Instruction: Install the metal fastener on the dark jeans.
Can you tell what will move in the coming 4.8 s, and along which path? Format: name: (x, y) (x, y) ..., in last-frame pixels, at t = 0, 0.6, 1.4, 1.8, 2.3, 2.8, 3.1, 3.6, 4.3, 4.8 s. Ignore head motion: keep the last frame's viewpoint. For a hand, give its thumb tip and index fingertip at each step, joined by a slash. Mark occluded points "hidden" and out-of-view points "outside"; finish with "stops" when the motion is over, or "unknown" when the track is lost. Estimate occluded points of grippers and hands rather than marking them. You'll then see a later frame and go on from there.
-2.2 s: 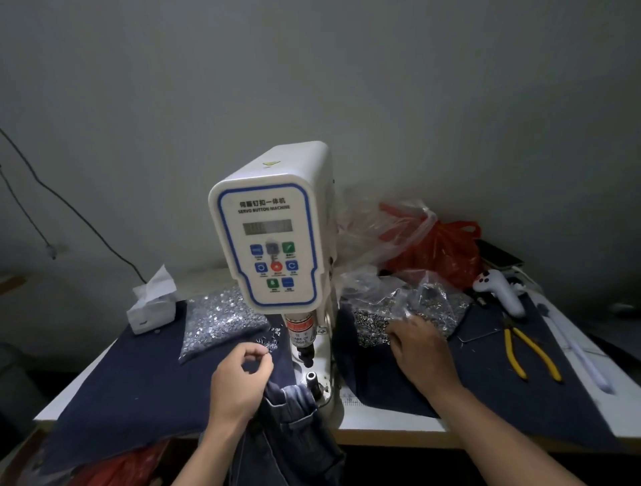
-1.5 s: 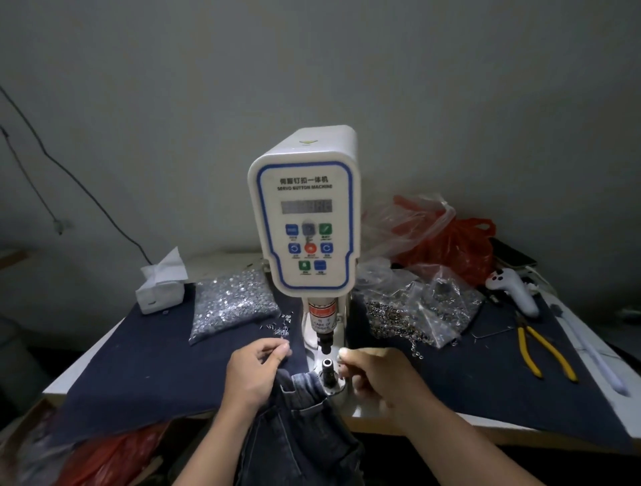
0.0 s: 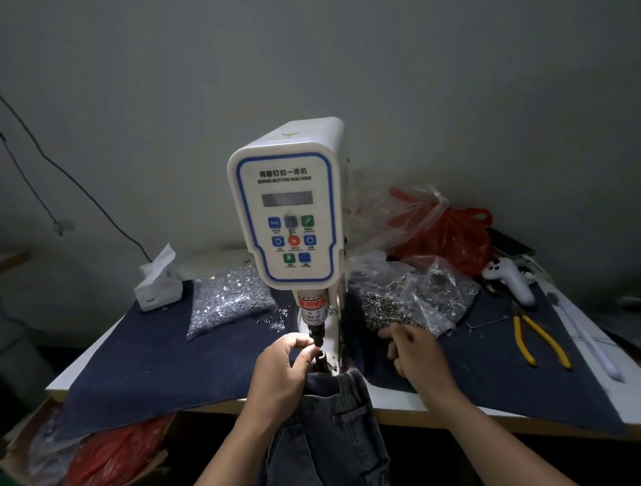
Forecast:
dark denim jeans: (325, 431) (325, 431) (325, 431) (309, 446) (348, 471) (333, 464) (358, 448) (354, 428) (348, 423) (369, 417)
left hand: (315, 348)/(315, 350) (318, 347)/(317, 344) (317, 354)/(323, 350) (272, 344)/(276, 347) (316, 422)/(324, 347) (298, 394)/(310, 384) (320, 404)/(316, 418) (299, 366)/(317, 359) (295, 348)/(304, 339) (315, 337)/(299, 360)
right hand: (395, 325)/(379, 337) (391, 326)/(376, 342) (390, 326)/(377, 345) (329, 418)/(333, 413) (325, 381)/(322, 372) (369, 430)/(357, 421) (352, 368)/(346, 384) (344, 352)/(350, 372) (343, 351)/(337, 351) (359, 342)/(359, 357)

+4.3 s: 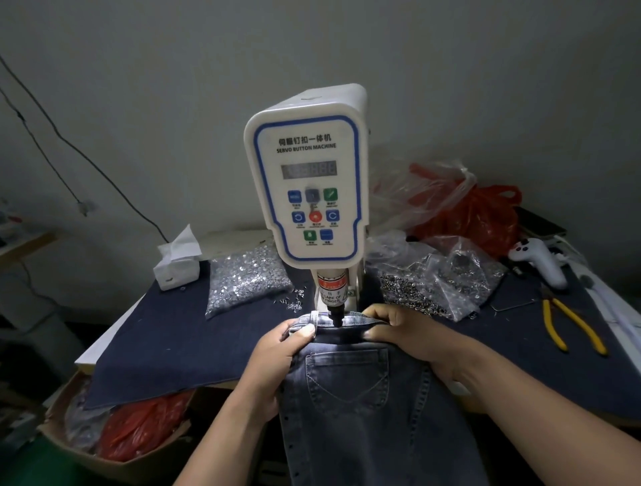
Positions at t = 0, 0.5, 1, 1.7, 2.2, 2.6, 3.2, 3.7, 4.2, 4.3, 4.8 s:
dark denim jeans: (371, 406) (394, 401) (387, 405) (393, 412) (391, 410) (390, 409) (389, 408) (379, 429) (289, 402) (278, 399) (292, 407)
left hand: (314, 329)/(322, 321) (334, 318)/(318, 341) (320, 315)/(316, 332) (322, 318)/(314, 341) (321, 320)/(313, 340) (322, 321)/(315, 340) (318, 320)/(316, 339) (317, 345)/(317, 354) (254, 282)/(283, 319) (266, 283)/(274, 313) (288, 303)/(287, 301)
right hand: (363, 333)/(356, 333) (379, 324)/(379, 340) (376, 322)/(375, 337) (381, 331)/(379, 340) (383, 332)/(378, 336) (383, 333)/(376, 334) (373, 331)/(374, 344) (353, 363)/(358, 369) (429, 294)/(433, 299) (424, 300)/(431, 299) (423, 304)/(427, 304)

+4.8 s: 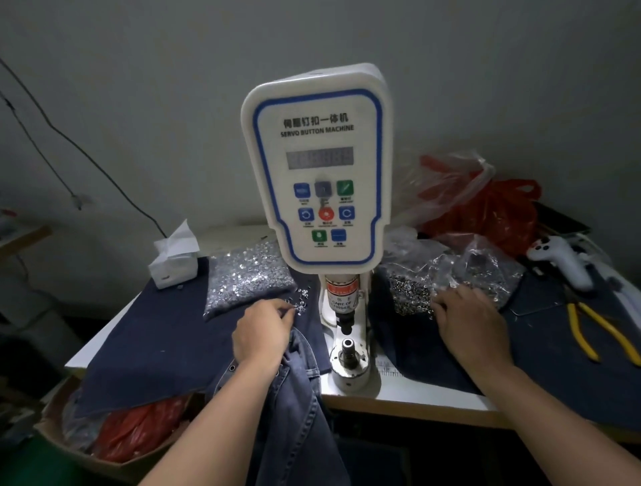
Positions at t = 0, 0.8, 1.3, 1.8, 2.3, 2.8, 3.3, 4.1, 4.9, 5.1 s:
dark denim jeans: (295, 416) (294, 430) (294, 433) (293, 438) (300, 464) (324, 468) (326, 469) (343, 482) (370, 444) (371, 426)
left hand: (291, 304)/(290, 301) (287, 308)/(292, 305) (290, 311)/(294, 309) (289, 312)/(292, 310) (314, 333)/(315, 334) (349, 336)/(347, 341) (347, 339)/(347, 346) (349, 383)/(337, 366) (330, 348)/(342, 348) (325, 325)/(337, 327)
right hand: (437, 306)/(441, 306) (416, 303)/(416, 298) (359, 321)/(352, 337) (347, 334)/(342, 343) (351, 324)/(343, 335) (431, 308)/(412, 326) (429, 310)/(410, 331) (358, 399)/(366, 399) (364, 349)/(378, 375) (366, 331)/(392, 347)

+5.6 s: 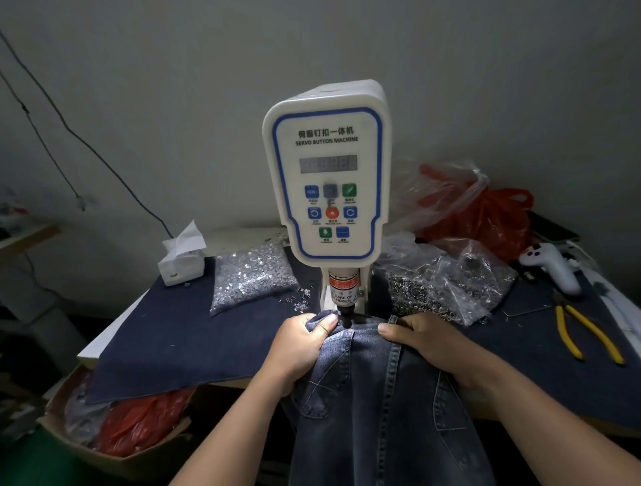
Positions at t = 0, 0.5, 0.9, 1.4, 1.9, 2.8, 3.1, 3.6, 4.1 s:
dark denim jeans: (376, 406) (376, 408) (377, 412) (379, 411) (375, 403) (344, 446) (373, 450) (351, 447) (305, 407)
small metal rivet: hidden hidden hidden hidden (346, 336) (308, 393) (288, 428) hidden hidden
left hand: (331, 316)/(329, 334) (330, 319)/(335, 331) (329, 319)/(335, 329) (331, 319)/(334, 330) (332, 320)/(342, 324) (285, 333)/(302, 349) (282, 368)/(277, 380) (340, 367)/(350, 370) (283, 306)/(286, 311)
right hand: (377, 324)/(401, 347) (377, 328)/(400, 347) (377, 328)/(396, 345) (376, 329)/(395, 346) (378, 320)/(390, 355) (401, 401)/(410, 416) (391, 344)/(382, 355) (364, 343)/(394, 360) (431, 308)/(433, 310)

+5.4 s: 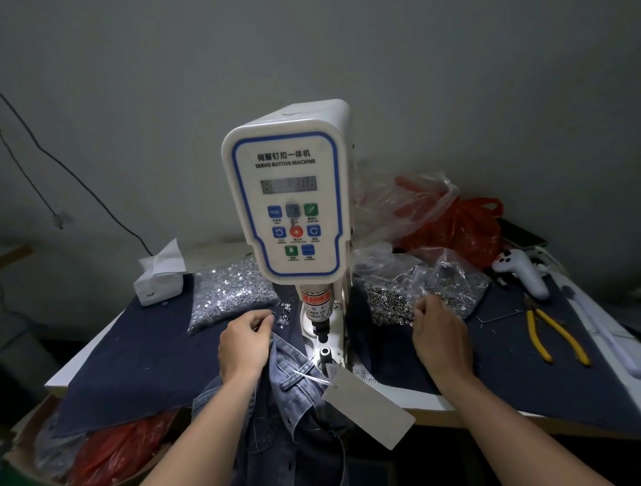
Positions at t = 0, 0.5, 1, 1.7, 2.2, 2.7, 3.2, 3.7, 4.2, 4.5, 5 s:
dark denim jeans: (285, 416) (284, 430) (302, 450) (304, 455) (308, 458) (311, 458) (305, 463) (320, 456) (332, 436) (344, 419) (344, 424)
left hand: (267, 314)/(270, 311) (271, 327)/(271, 322) (295, 342)/(296, 340) (308, 344)/(310, 345) (320, 344)/(321, 346) (325, 346)/(325, 350) (311, 343)/(314, 336) (304, 404)/(296, 411) (305, 356)/(302, 377) (311, 335)/(306, 355) (312, 345)/(309, 352)
right hand: (418, 309)/(419, 313) (412, 314)/(408, 312) (338, 334)/(343, 345) (323, 340)/(320, 347) (365, 323)/(352, 334) (389, 322)/(376, 335) (362, 340)/(357, 352) (352, 383)/(345, 385) (362, 366)/(361, 375) (360, 334)/(364, 352) (354, 341)/(366, 362)

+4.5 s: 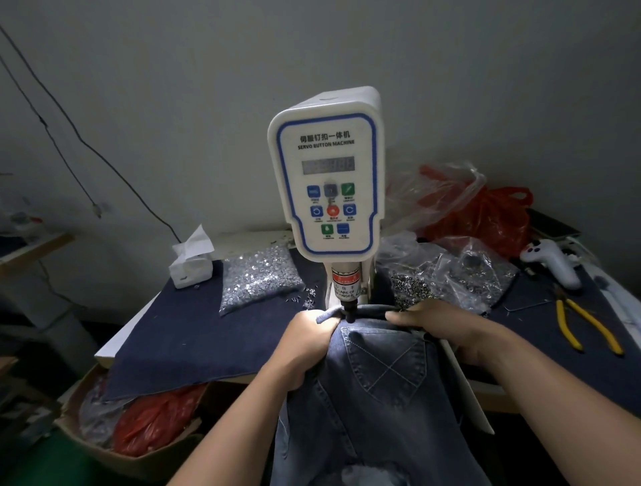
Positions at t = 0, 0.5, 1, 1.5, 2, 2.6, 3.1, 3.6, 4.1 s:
dark denim jeans: (371, 396) (370, 401) (373, 399) (373, 400) (373, 399) (364, 396) (348, 421) (308, 401) (300, 401)
left hand: (338, 317)/(333, 335) (338, 327)/(335, 334) (344, 324)/(335, 334) (343, 326)/(337, 334) (344, 326)/(337, 335) (339, 329)/(339, 338) (336, 364)/(333, 369) (290, 306)/(290, 307) (302, 300)/(301, 298)
right hand: (387, 316)/(390, 335) (381, 323)/(392, 344) (387, 334)/(395, 348) (388, 332)/(395, 346) (387, 334)/(394, 346) (390, 325)/(393, 344) (360, 358)/(366, 385) (435, 308)/(437, 307) (441, 301)/(442, 309)

